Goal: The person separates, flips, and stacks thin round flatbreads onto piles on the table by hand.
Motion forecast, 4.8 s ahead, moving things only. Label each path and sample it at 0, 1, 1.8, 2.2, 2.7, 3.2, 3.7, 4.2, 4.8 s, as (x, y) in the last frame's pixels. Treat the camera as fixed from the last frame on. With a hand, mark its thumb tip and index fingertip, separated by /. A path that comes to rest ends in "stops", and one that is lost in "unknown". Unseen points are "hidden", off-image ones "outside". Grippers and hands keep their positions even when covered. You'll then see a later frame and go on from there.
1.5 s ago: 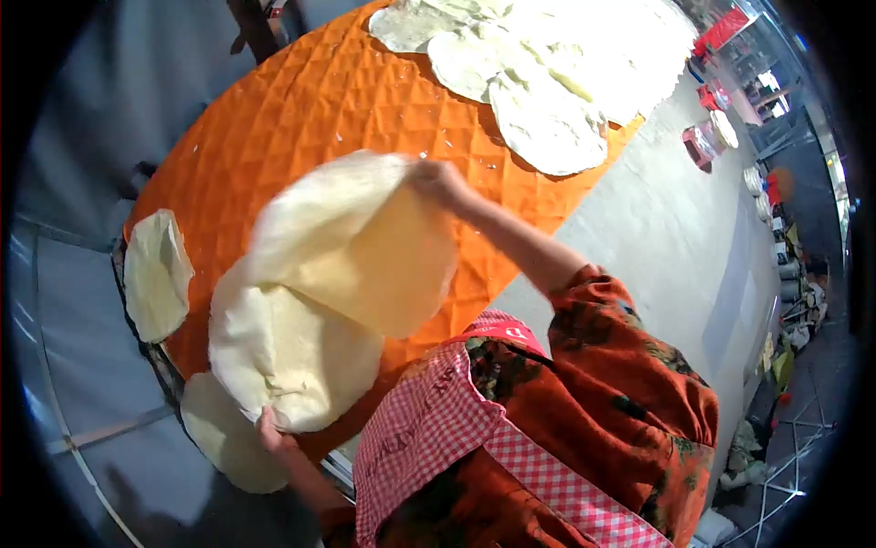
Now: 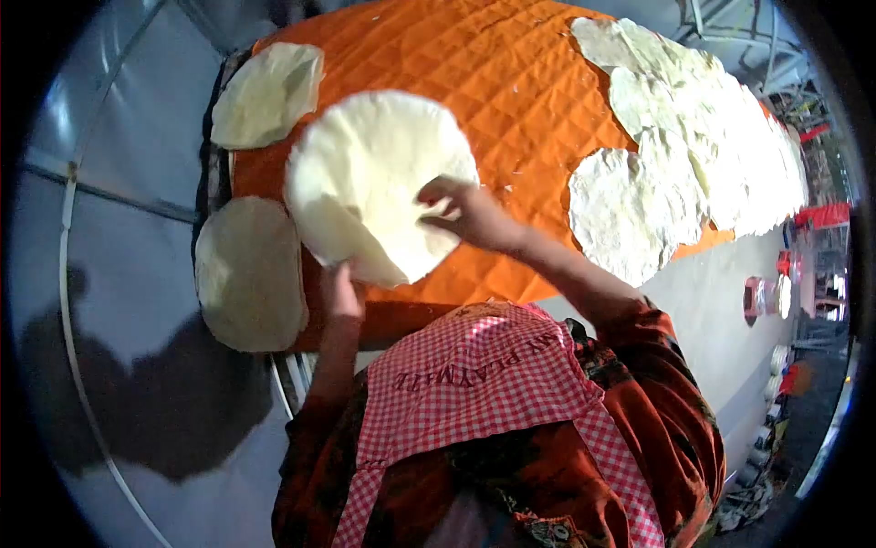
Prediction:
thin round flatbread: (381, 185) (385, 197) (533, 96) (604, 126) stops
thin round flatbread: hidden hidden (367, 213) (374, 205) (361, 207) (380, 184) outside (538, 24) (538, 24)
thin round flatbread: (268, 96) (268, 96) (268, 96) (268, 96) (268, 96) (268, 96) (268, 96) (268, 96) (315, 43)
left hand: (344, 257)/(341, 243) (350, 245)/(352, 235) (313, 282)/(308, 276) (322, 247)/(322, 239) (330, 251)/(330, 248) (374, 242)/(370, 222) (361, 209)/(355, 200) stops
right hand: (429, 223)/(424, 199) (366, 250)/(366, 236) (610, 122)/(610, 115) (538, 153)/(532, 132) (362, 229)/(355, 225) (331, 241)/(343, 223) (588, 3)/outside (346, 80)/(346, 86) (367, 12)/(372, 13)

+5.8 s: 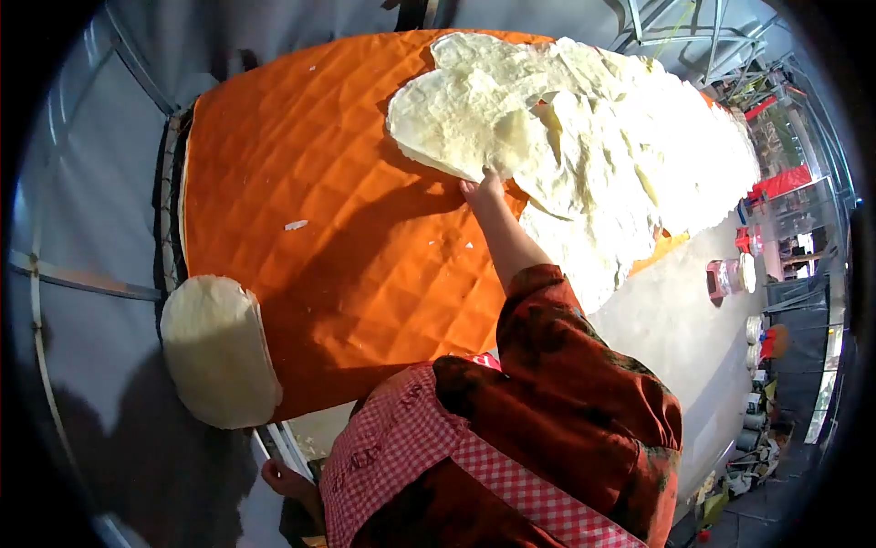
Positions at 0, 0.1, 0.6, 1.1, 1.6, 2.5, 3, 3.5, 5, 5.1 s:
thin round flatbread: (458, 123) (458, 119) (475, 45) (418, 155) (418, 155) (418, 155) hidden hidden hidden hidden
thin round flatbread: (219, 351) (219, 351) (219, 351) (215, 358) (156, 244) (590, 287) hidden hidden hidden hidden
left hand: (272, 459)/(271, 458) (282, 464)/(281, 463) (283, 443)/(275, 440) (256, 434)/(251, 431) (250, 401)/(248, 394) (591, 321)/(592, 316) (701, 264)/(701, 263) (744, 263)/(743, 262) (745, 182)/(743, 182) (746, 181)/(743, 181)
right hand: (486, 165)/(482, 173) (484, 158)/(481, 161) (449, 18)/(448, 14) (261, 359)/(264, 357) (124, 251)/(120, 227) (645, 356)/(646, 348) (682, 358)/(680, 361) (688, 351)/(687, 354) (752, 188)/(751, 186) (752, 186)/(751, 182)

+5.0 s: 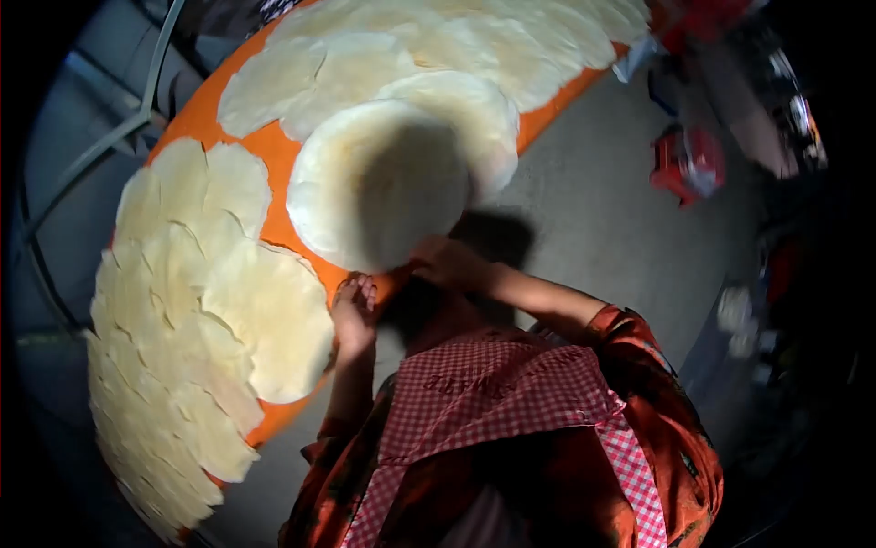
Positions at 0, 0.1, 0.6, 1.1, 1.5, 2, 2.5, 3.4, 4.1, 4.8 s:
stack of white flatbreads: (379, 185) (379, 185) (376, 166) (371, 156) (365, 166) (370, 181) (361, 205) stops
thin round flatbread: (468, 126) (468, 126) (468, 126) (468, 126) (468, 126) (457, 126) (441, 120) (254, 35) (275, 52) (347, 62)
left hand: (351, 281)/(355, 275) (354, 274)/(357, 267) (364, 223)/(365, 218) (370, 210)/(375, 205) (368, 222)/(374, 214) (371, 238)/(348, 240) (366, 269)/(350, 269) (423, 178)/(406, 177) (367, 137)/(362, 136) (395, 124)/(391, 120)
right hand: (420, 269)/(417, 253) (414, 259)/(403, 240) (420, 208)/(398, 193) (418, 206)/(403, 192) (409, 201)/(400, 200) (503, 103)/(514, 97) (474, 88)/(474, 86) outside (294, 12)/(293, 15) (376, 30)/(370, 26)

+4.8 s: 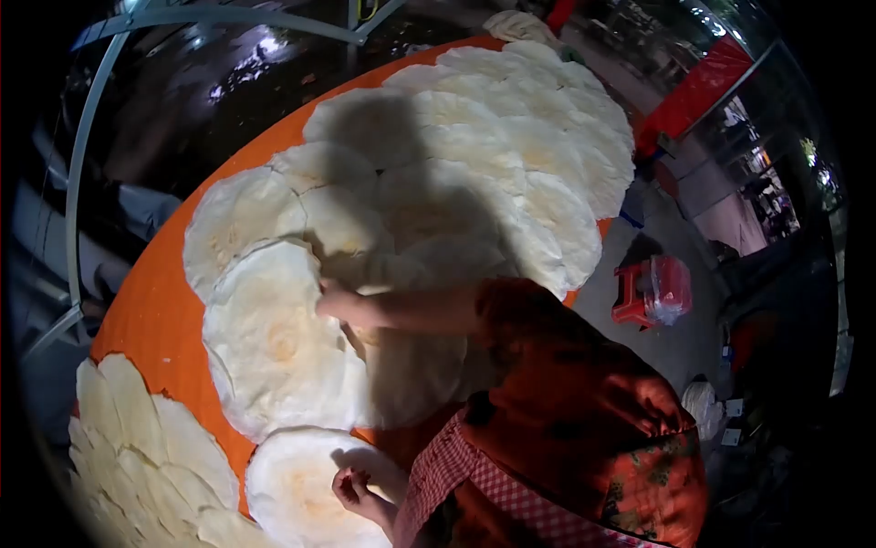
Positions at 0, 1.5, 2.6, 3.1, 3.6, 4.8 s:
stack of white flatbreads: (318, 490) (318, 490) (318, 490) (318, 490) (326, 493) (361, 436)
thin round flatbread: (281, 340) (226, 277) (443, 314) (471, 271) (494, 251) (494, 251)
left hand: (354, 471)/(349, 468) (312, 450)/(325, 416) (452, 433)/(442, 428) (494, 381)/(479, 361) (392, 545)/outside (378, 502)/(365, 506)
right hand: (309, 310)/(301, 288) (250, 174)/(243, 169) (514, 271)/(515, 269) (555, 216)/(537, 210) (512, 374)/(514, 375) (367, 384)/(381, 369)

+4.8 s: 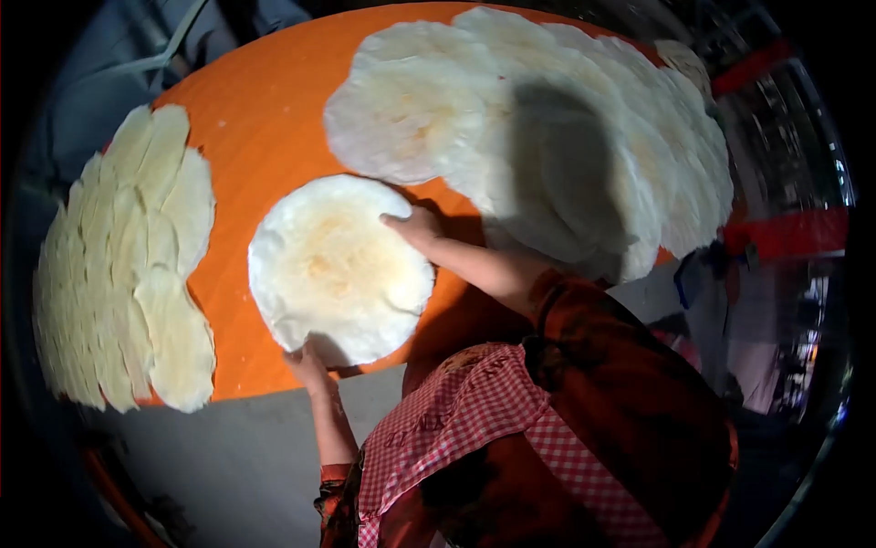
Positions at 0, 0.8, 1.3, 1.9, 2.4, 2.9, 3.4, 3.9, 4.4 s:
thin round flatbread: hidden (610, 183) (680, 108) hidden hidden hidden hidden hidden hidden
thin round flatbread: hidden hidden (666, 191) (624, 181) (633, 176) (626, 173) (647, 185) (636, 179) hidden
left hand: (309, 339)/(296, 338) (573, 238)/(562, 230) (565, 209)/(544, 201) (570, 196)/(573, 198) (590, 202)/(576, 193) (565, 210)/(555, 206) (609, 208)/(593, 201) (584, 184)/(582, 178) unknown
right hand: (381, 219)/(401, 220) (583, 227)/(584, 210) (690, 136)/(679, 129) (596, 222)/(587, 217) (593, 214)/(588, 212) (597, 210)/(588, 205) (609, 183)/(592, 180) (624, 217)/(618, 206) unknown

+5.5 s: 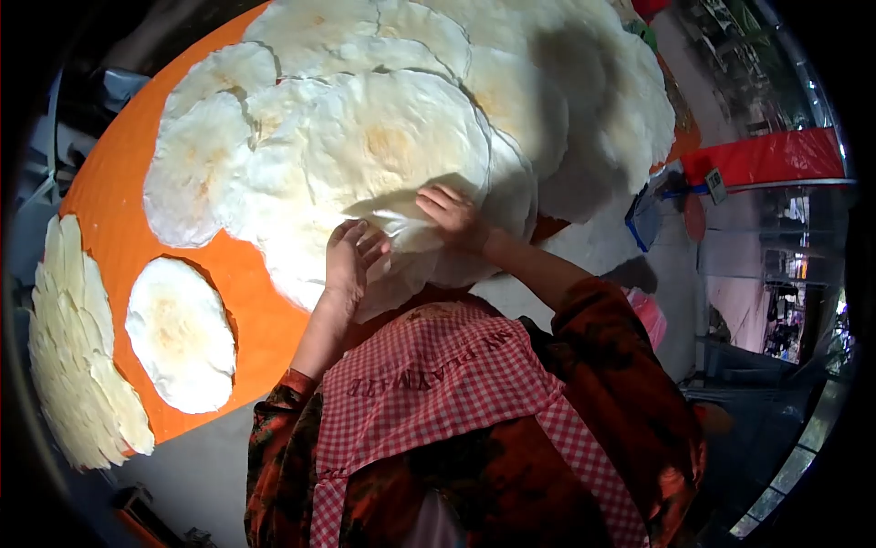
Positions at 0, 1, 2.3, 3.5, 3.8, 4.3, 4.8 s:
thin round flatbread: (394, 148) (428, 69) hidden hidden hidden hidden hidden
thin round flatbread: hidden (392, 188) (375, 171) (144, 379) (213, 280) (225, 296) (197, 321)
left hand: (360, 225)/(361, 220) (341, 94)/(357, 103) (308, 223)/(308, 222) (72, 377)/(77, 380) (184, 368)/(188, 368) (217, 349)/(220, 335) (168, 376)/(164, 352)
right hand: (432, 220)/(424, 207) (473, 21)/(451, 13) (458, 216)/(442, 208) (157, 316)/(152, 289) (278, 275)/(277, 266) (282, 268)/(280, 267) (252, 256)/(252, 255)

